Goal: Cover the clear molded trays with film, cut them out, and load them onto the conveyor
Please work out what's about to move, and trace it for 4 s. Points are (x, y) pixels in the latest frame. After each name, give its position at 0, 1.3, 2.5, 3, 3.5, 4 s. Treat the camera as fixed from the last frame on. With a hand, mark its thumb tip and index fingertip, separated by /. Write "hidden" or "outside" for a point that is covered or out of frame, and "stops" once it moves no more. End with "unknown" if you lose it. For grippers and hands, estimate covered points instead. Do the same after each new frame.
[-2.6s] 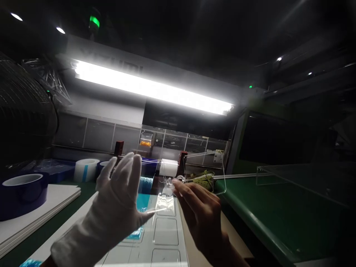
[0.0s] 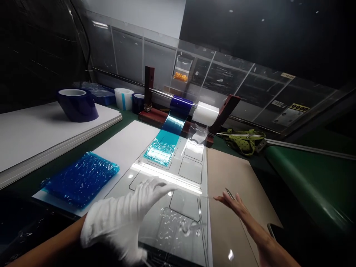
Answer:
clear molded tray: (156, 221) hidden outside outside (201, 264) (201, 262)
clear molded tray: (228, 231) (221, 172) stops
white craft knife: (230, 194) (234, 196) outside outside (263, 257) (262, 256)
clear plastic sprue: (188, 226) (209, 162) stops
right hand: outside/(229, 191) (236, 198)/(237, 204) outside outside (238, 247)/(235, 237) outside

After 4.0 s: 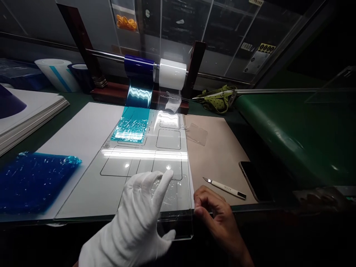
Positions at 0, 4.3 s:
clear molded tray: (174, 211) outside
left hand: (167, 219)/(169, 172) outside

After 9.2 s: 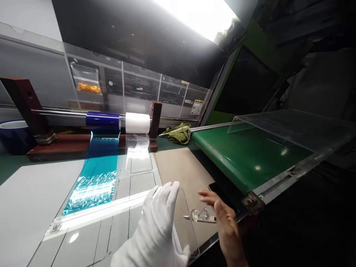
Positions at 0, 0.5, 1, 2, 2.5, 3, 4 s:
clear molded tray: (179, 222) (171, 238) (178, 241) (172, 263) outside outside outside
clear molded tray: (182, 221) (174, 235) (181, 240) (162, 266) outside outside outside
white craft knife: (201, 219) (201, 219) (201, 219) (201, 219) (201, 219) (200, 215) outside
clear plastic sprue: (199, 215) (191, 221) (196, 226) hidden hidden hidden hidden
left hand: (179, 236)/(179, 185) (177, 241)/(179, 198) (182, 254)/(182, 199) outside/(181, 217) unknown
right hand: (215, 204)/(203, 204) (196, 212)/(192, 224) (199, 211)/(193, 227) unknown

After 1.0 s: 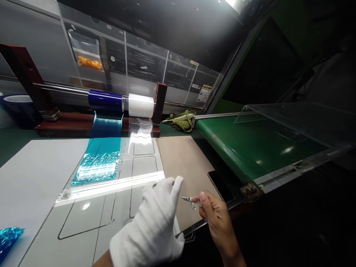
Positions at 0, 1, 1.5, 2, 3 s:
clear molded tray: (175, 215) (169, 231) (149, 253) outside outside
clear molded tray: (178, 215) (169, 231) (150, 253) outside outside
white craft knife: (192, 200) (192, 200) (192, 200) (197, 196) outside
left hand: (179, 226)/(182, 179) (181, 244)/(180, 196) unknown

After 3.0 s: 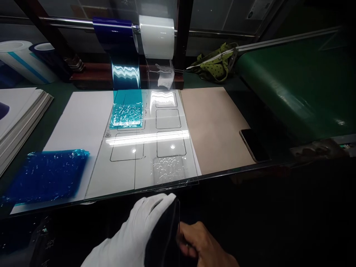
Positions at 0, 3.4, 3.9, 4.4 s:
clear molded tray: (165, 234) outside outside (149, 255)
clear molded tray: (166, 234) outside (121, 266) (151, 254)
white craft knife: (182, 239) (230, 144) stops
left hand: (164, 237)/(166, 200) outside/(85, 257) unknown

